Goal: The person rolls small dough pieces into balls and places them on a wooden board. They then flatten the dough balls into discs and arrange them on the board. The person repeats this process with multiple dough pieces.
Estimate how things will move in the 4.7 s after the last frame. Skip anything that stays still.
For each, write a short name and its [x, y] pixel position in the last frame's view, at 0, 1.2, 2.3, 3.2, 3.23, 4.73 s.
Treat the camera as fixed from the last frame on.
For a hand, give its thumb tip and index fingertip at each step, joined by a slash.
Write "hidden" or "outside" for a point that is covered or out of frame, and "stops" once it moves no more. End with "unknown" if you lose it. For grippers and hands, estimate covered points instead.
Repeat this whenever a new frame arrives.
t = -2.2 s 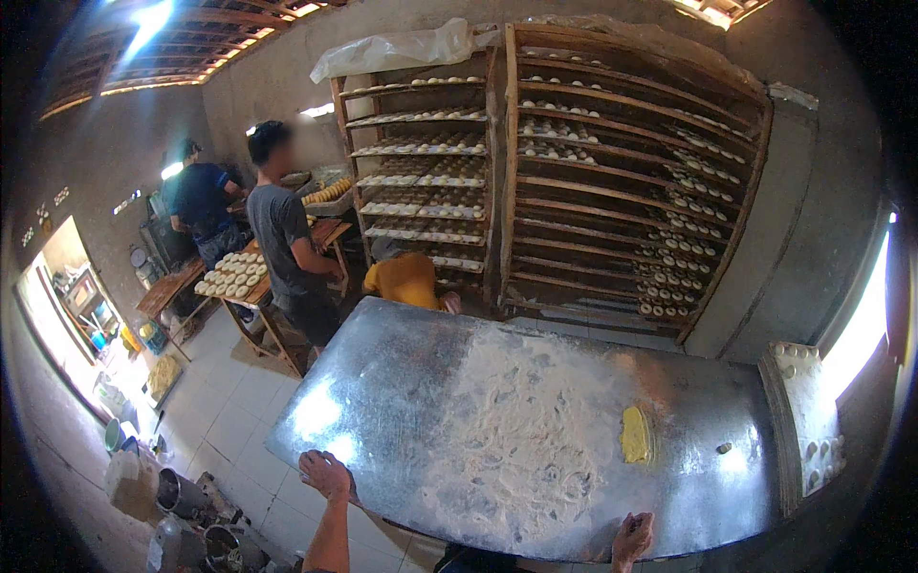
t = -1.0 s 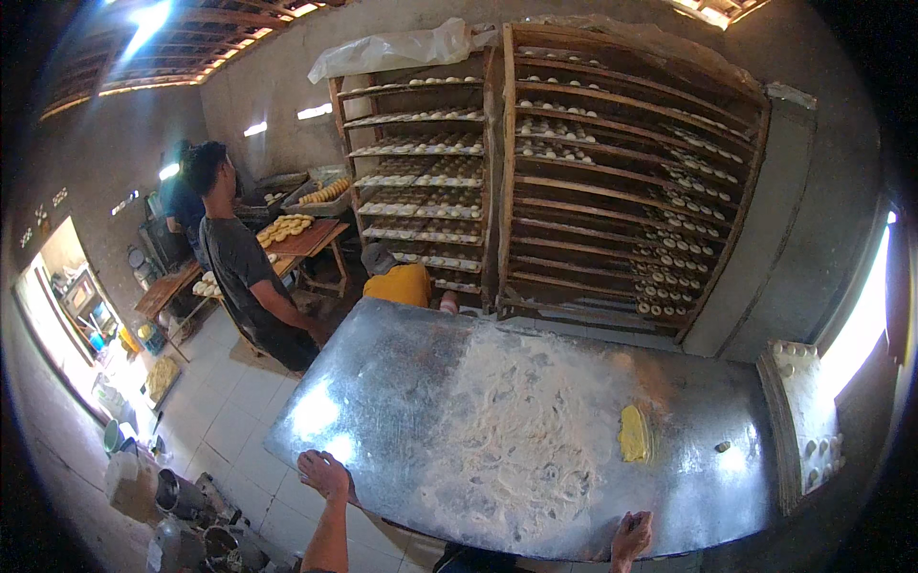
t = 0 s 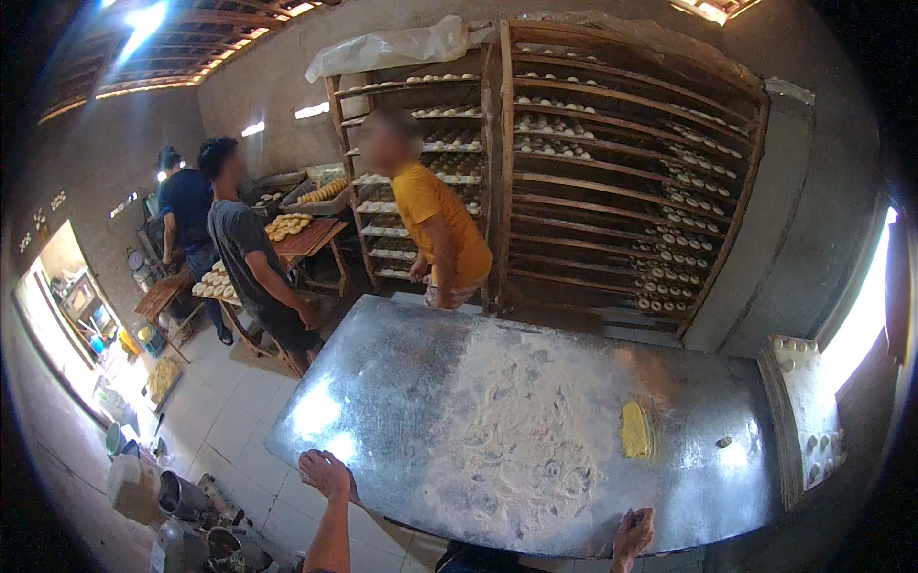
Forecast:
floured wooden board: hidden [395, 82] hidden hidden hidden [355, 387]
left hand: [322, 455]/[315, 456] [322, 454]/[313, 455] [323, 454]/[312, 454] [275, 411]/[289, 416] [271, 404]/[288, 410] [262, 429]/[263, 430]
right hand: [631, 514]/[637, 517] [638, 508]/[633, 520] [639, 508]/[632, 520] [528, 462]/[518, 466] [505, 454]/[498, 453] [388, 499]/[402, 488]

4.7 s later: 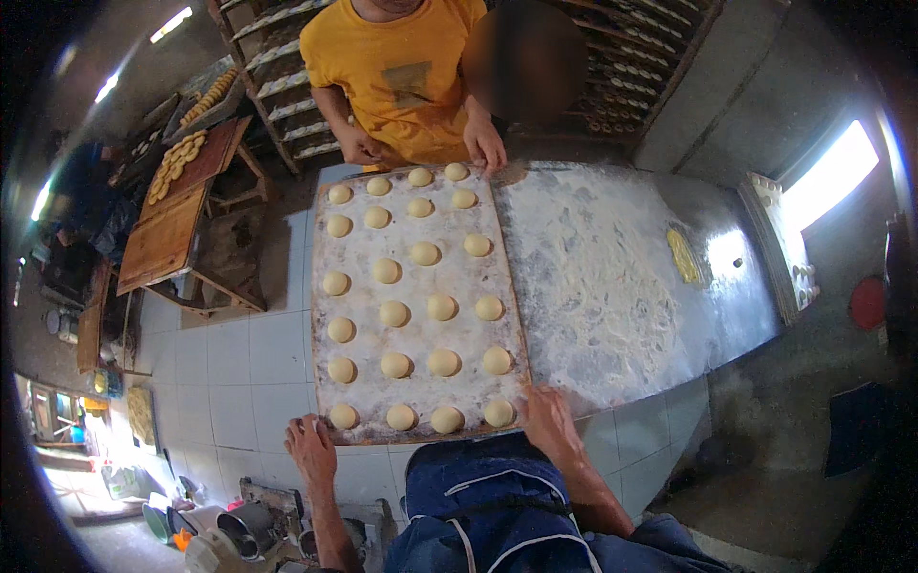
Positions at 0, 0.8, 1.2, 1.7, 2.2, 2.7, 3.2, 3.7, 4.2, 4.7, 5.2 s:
dough ball: [499, 413] [620, 327] [622, 318] [620, 315] [517, 402] stops
dough ball: [446, 420] [550, 362] [574, 319] [572, 316] [464, 411] [455, 408] stops
dough ball: [496, 361] [496, 361] [496, 361] [496, 361] [496, 361] [494, 370] [638, 338] [635, 336] [649, 332] [501, 349] [502, 346]
dough ball: [443, 362] [443, 362] [443, 362] [443, 362] [443, 362] [443, 366] [605, 332] [600, 325] [615, 328] [442, 352] [451, 354]
left hand: [322, 422]/[320, 421] [554, 366]/[540, 346] [580, 341]/[577, 313] [567, 328]/[563, 311] [465, 415]/[449, 398] [456, 378]/[441, 361] [601, 344]/[600, 322] [602, 334]/[602, 314] [613, 335]/[608, 324] [451, 363]/[441, 335] [425, 414]/[399, 395]
right hand: [519, 408]/[521, 389] [609, 335]/[615, 318] [604, 352]/[612, 318] [616, 322]/[624, 308] [517, 405]/[524, 381] [483, 379]/[492, 359] [631, 349]/[641, 325] [627, 337]/[631, 324] [641, 335]/[646, 324] [499, 359]/[506, 329] [413, 364]/[403, 342]

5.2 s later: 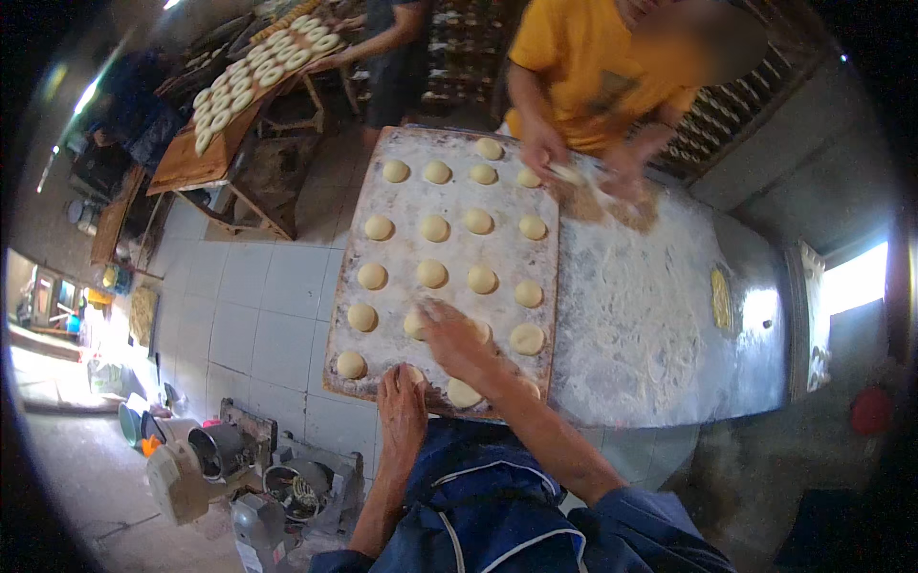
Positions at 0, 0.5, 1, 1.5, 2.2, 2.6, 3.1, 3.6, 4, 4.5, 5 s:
dough ball: [417, 325] [573, 347] [652, 333] [635, 361] [420, 313] stops
dough ball: [409, 378] [510, 374] [600, 318] [592, 351] [407, 365] stops
dough ball: [361, 317] [361, 317] [361, 317] [361, 317] [361, 317] [361, 317] [446, 323] [673, 352] [680, 333] [662, 350] [361, 313]
dough ball: [350, 365] [350, 365] [350, 365] [350, 365] [350, 365] [350, 355] [392, 359] [622, 331] [628, 309] [618, 350] [356, 352]
left hand: [429, 387]/[407, 361] [516, 383]/[505, 361] [604, 320]/[604, 291] [580, 357]/[585, 337] [425, 372]/[406, 342] [373, 359]/[353, 340] [406, 368]/[390, 350] [621, 333]/[620, 313] [633, 319]/[631, 289] [614, 355]/[603, 340] [354, 355]/[339, 345]
right hand: [430, 333]/[425, 307] [557, 360]/[564, 341] [617, 326]/[639, 300] [625, 369]/[636, 352] [431, 327]/[430, 293] [384, 316]/[378, 287] [437, 339]/[442, 312] [661, 347]/[676, 330] [654, 324]/[671, 306] [651, 351]/[665, 340] [364, 313]/[366, 289]

